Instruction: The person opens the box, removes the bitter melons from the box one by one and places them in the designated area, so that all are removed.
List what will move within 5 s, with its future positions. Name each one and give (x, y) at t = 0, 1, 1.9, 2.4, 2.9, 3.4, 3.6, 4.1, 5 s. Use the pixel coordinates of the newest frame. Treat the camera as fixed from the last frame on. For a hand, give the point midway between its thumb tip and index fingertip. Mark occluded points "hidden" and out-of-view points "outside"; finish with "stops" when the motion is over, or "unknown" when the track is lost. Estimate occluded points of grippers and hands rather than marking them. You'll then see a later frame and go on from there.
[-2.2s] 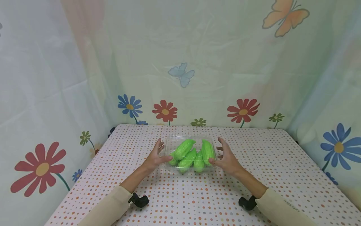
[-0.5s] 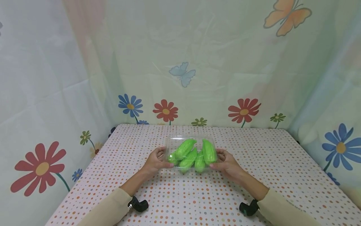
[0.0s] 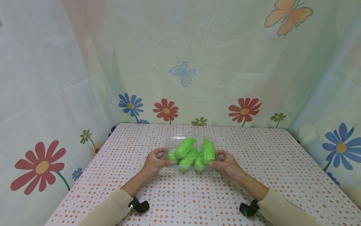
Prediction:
left hand: (178, 155) (177, 164) (175, 166) (174, 163) (175, 146) (171, 133) (173, 134) (176, 132) (175, 132)
right hand: (219, 158) (223, 165) (224, 168) (225, 166) (227, 148) (225, 140) (224, 136) (221, 127) (221, 113)

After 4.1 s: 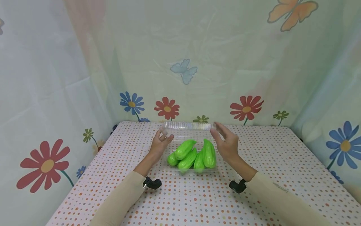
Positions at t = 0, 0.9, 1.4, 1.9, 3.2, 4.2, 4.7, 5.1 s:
left hand: (176, 131) (176, 130) (176, 134) (175, 137) (178, 141) stops
right hand: (222, 126) (222, 112) (222, 111) (219, 117) (219, 131) (223, 128) (221, 133) (217, 139)

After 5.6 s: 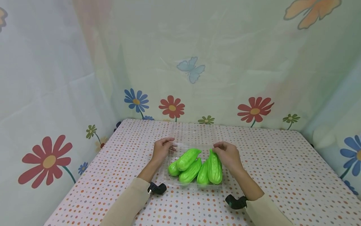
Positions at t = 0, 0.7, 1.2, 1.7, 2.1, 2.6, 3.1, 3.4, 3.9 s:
green bitter melon: (215, 168) (215, 168) (214, 166) (212, 164) (212, 162) (214, 155) (214, 150) (218, 148) (220, 148)
right hand: (221, 147) (220, 150) (219, 153) (218, 152) (218, 151) (221, 145) (223, 142) (227, 140) (230, 140)

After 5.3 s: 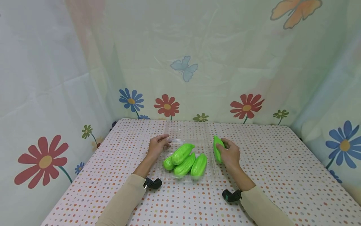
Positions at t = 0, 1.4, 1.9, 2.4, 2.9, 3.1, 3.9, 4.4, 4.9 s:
right hand: (229, 141) (229, 141) (224, 138) (207, 135) (196, 138) (195, 140) (188, 151) stops

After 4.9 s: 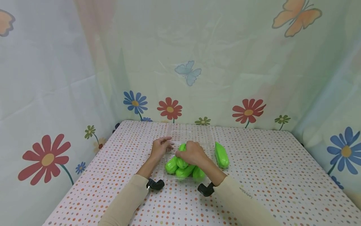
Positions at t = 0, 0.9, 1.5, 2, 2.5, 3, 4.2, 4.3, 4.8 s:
green bitter melon: (183, 155) (190, 150) (200, 145) (205, 144) (212, 144) (221, 144) (232, 148) (232, 148) (233, 151)
right hand: (189, 155) (197, 143) (208, 136) (213, 135) (220, 135) (229, 136) (240, 141) (240, 142) (242, 145)

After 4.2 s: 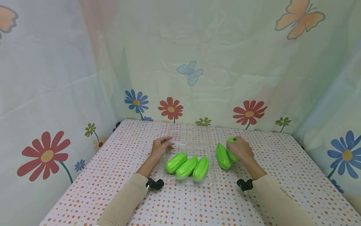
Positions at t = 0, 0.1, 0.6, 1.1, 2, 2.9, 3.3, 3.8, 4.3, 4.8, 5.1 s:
green bitter melon: (232, 149) (232, 150) (234, 152) (233, 155) (234, 156) stops
right hand: (240, 142) (241, 143) (242, 146) (241, 148) (241, 149) (240, 152) (242, 149) (238, 136) (225, 134) (213, 140) (207, 147)

